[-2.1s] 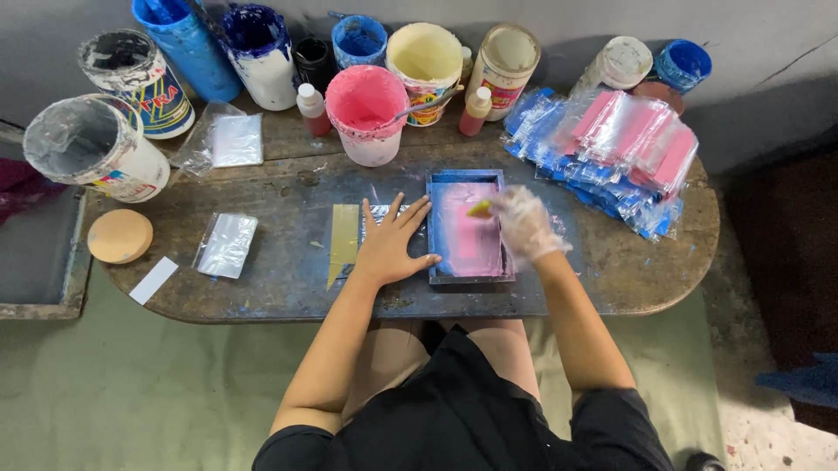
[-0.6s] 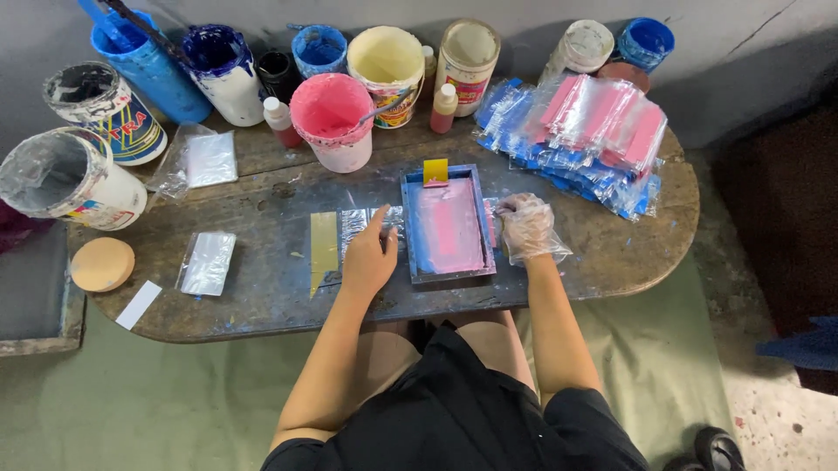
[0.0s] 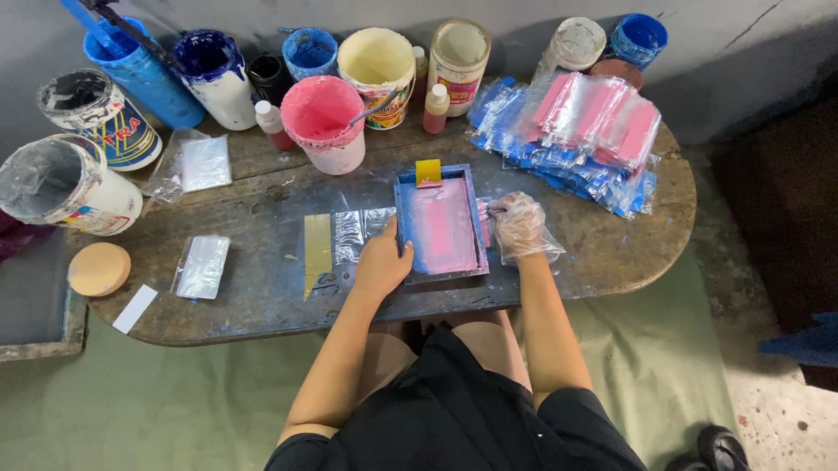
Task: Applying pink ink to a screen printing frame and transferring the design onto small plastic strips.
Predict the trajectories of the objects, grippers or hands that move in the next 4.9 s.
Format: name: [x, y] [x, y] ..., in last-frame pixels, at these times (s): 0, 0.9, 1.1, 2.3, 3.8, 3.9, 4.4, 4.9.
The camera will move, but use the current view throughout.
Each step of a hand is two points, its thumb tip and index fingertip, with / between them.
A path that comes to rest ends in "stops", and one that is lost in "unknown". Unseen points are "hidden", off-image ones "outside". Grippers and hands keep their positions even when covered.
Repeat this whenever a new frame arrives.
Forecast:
blue screen printing frame: [440, 224] [390, 224] [386, 227] [401, 229] [393, 226] stops
small yellow squeegee: [428, 173] [428, 173] [428, 173] [428, 173] [406, 262] [413, 256] [405, 190] [406, 230]
clear plastic strip with pink bars: [390, 232] [443, 226] [439, 226] stops
left hand: [406, 242]/[392, 218] [356, 245]/[343, 219] [353, 246]/[339, 221] [365, 246]/[352, 221] [361, 249]/[352, 225] [359, 249]/[351, 227] stops
right hand: [494, 208]/[492, 208] [495, 209]/[494, 209] [497, 209]/[495, 208] [497, 203]/[500, 201] [416, 258]/[419, 258] [431, 250]/[433, 250] [415, 195]/[420, 180] [420, 235]/[417, 226]

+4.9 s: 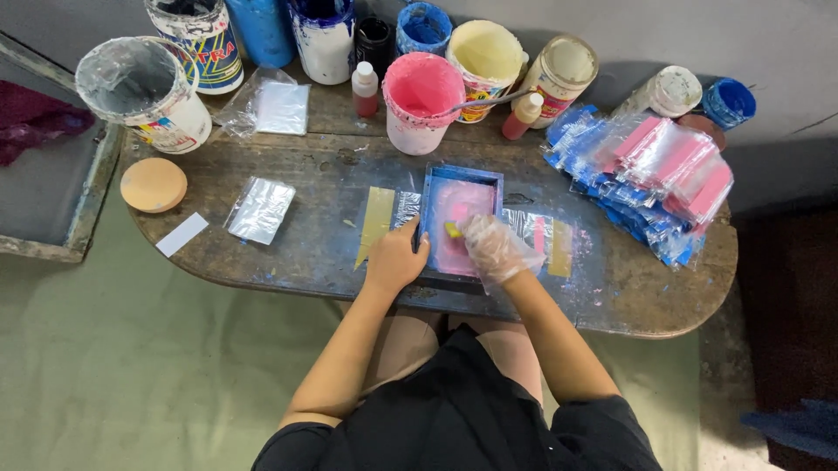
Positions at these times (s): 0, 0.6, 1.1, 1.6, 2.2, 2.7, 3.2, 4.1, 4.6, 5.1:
small yellow squeegee: [454, 229] [480, 203] [466, 255] [467, 185] [459, 264] [469, 185] [462, 262] [479, 234] [461, 256] [458, 226]
right hand: [463, 237]/[461, 228] [475, 201]/[485, 200] [470, 263]/[470, 260] [467, 198]/[467, 190] [463, 244]/[471, 244] [474, 194]/[470, 188] [470, 263]/[470, 262] [494, 233]/[494, 234] [459, 269]/[466, 268] [454, 228]/[454, 229]

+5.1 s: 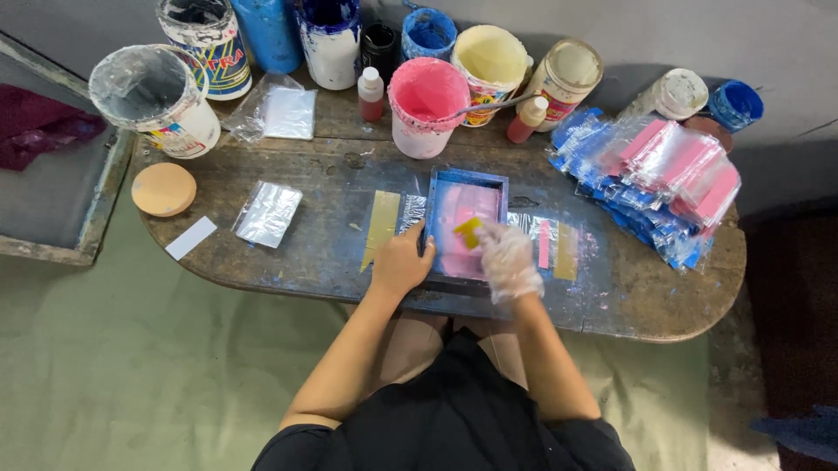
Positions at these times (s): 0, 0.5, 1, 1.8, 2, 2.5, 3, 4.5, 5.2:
blue screen printing frame: [467, 226] [467, 228] [468, 229] [464, 227] [464, 223] [451, 218] [424, 221] [413, 218] [434, 221]
small yellow squeegee: [467, 233] [469, 177] [449, 166] stops
clear plastic strip with pink bars: [520, 226] [520, 226] [520, 226] [510, 236] [511, 235] [503, 235] [482, 233] [499, 230] [499, 230]
left hand: [430, 240]/[423, 224] [433, 241]/[424, 222] [432, 240]/[424, 222] [426, 233]/[418, 219] [423, 232]/[416, 218] [411, 228]/[404, 215] [384, 230]/[376, 217] [373, 226]/[366, 212] [395, 225]/[388, 211]
right hand: [461, 233]/[461, 233] [474, 177]/[473, 164] [527, 178]/[534, 172] [548, 234]/[550, 234] [551, 235]/[553, 237] [551, 239]/[553, 237] [554, 238]/[554, 237] [484, 240]/[473, 230] [492, 238]/[483, 227]

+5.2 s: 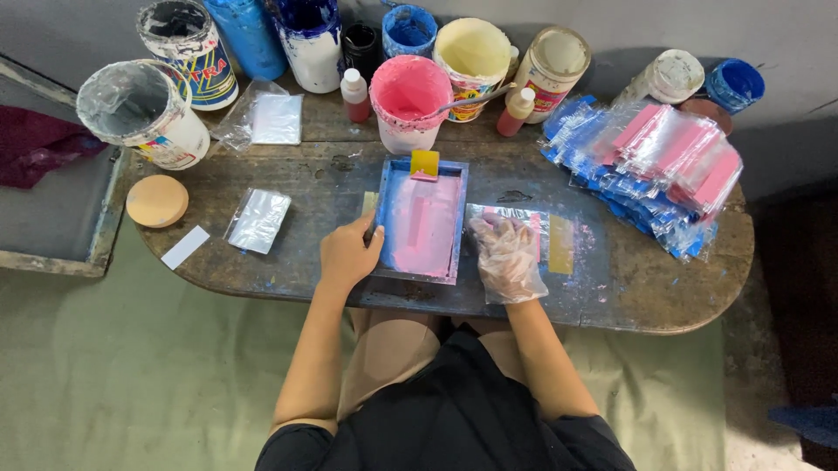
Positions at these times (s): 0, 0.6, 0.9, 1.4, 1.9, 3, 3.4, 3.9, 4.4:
small yellow squeegee: [424, 165] [424, 165] [424, 165] [424, 165] [424, 165] [406, 169] [392, 196] [416, 195] [387, 206]
right hand: [481, 235]/[471, 224] [469, 240]/[459, 227] [470, 240]/[458, 228] [478, 241]/[463, 227] [472, 249]/[451, 235] [426, 164]/[426, 152] [398, 200]/[398, 198] [429, 204]/[434, 201] [408, 207]/[404, 196]

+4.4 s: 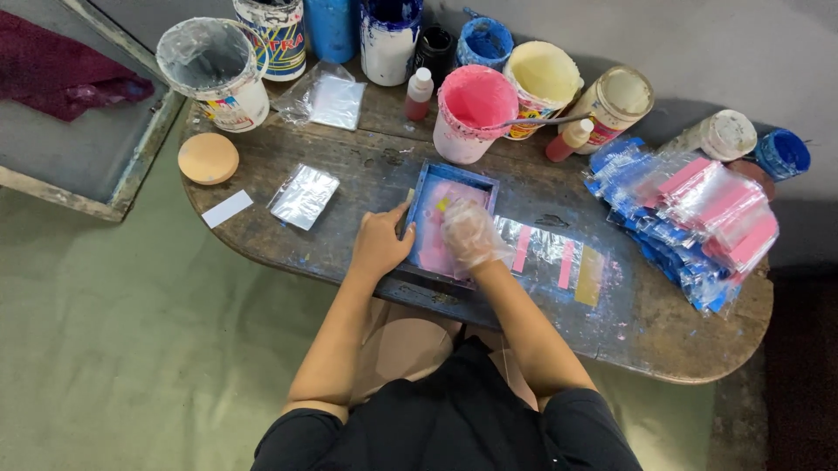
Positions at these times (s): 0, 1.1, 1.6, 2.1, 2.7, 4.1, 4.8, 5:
small yellow squeegee: [445, 205] [445, 255] [455, 190] [434, 265] [462, 207] [397, 142] stops
clear plastic strip with pink bars: [507, 242] [507, 242] [507, 242] [507, 242] [507, 242] [507, 242] [526, 249] [530, 250]
right hand: [449, 210]/[447, 199] [462, 266]/[460, 258] [460, 198]/[459, 195] [450, 270]/[453, 266] [476, 212]/[474, 205] [515, 196]/[519, 193] [567, 254]/[569, 254] [568, 253]/[571, 253]

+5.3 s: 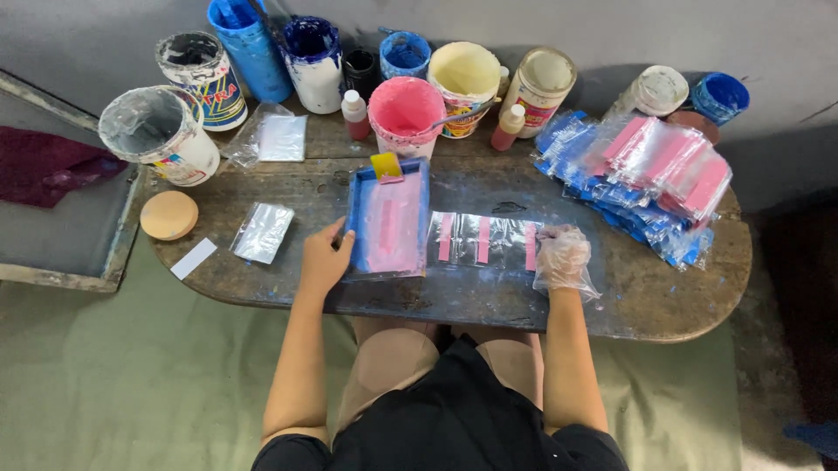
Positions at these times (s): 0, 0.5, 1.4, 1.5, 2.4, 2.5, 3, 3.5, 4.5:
blue screen printing frame: [389, 218] [334, 216] stops
clear plastic strip with pink bars: [465, 238] [461, 237] [463, 242] [465, 245] [524, 249] [550, 259] [594, 314] [616, 350] [581, 293]
left hand: [348, 232]/[344, 219] [295, 222]/[290, 206] [330, 226]/[325, 210] [361, 227]/[362, 214] [409, 206]/[407, 207] [422, 214]/[419, 216] [434, 230]/[436, 234] [431, 238]/[432, 234] [394, 211]/[398, 204]
right hand: [540, 234]/[543, 233] [543, 233]/[543, 232] [550, 227]/[551, 225] [551, 227]/[553, 221] [569, 225]/[564, 215] [566, 224]/[560, 214] [544, 219]/[534, 207] [491, 213]/[476, 247] [546, 240]/[505, 243]

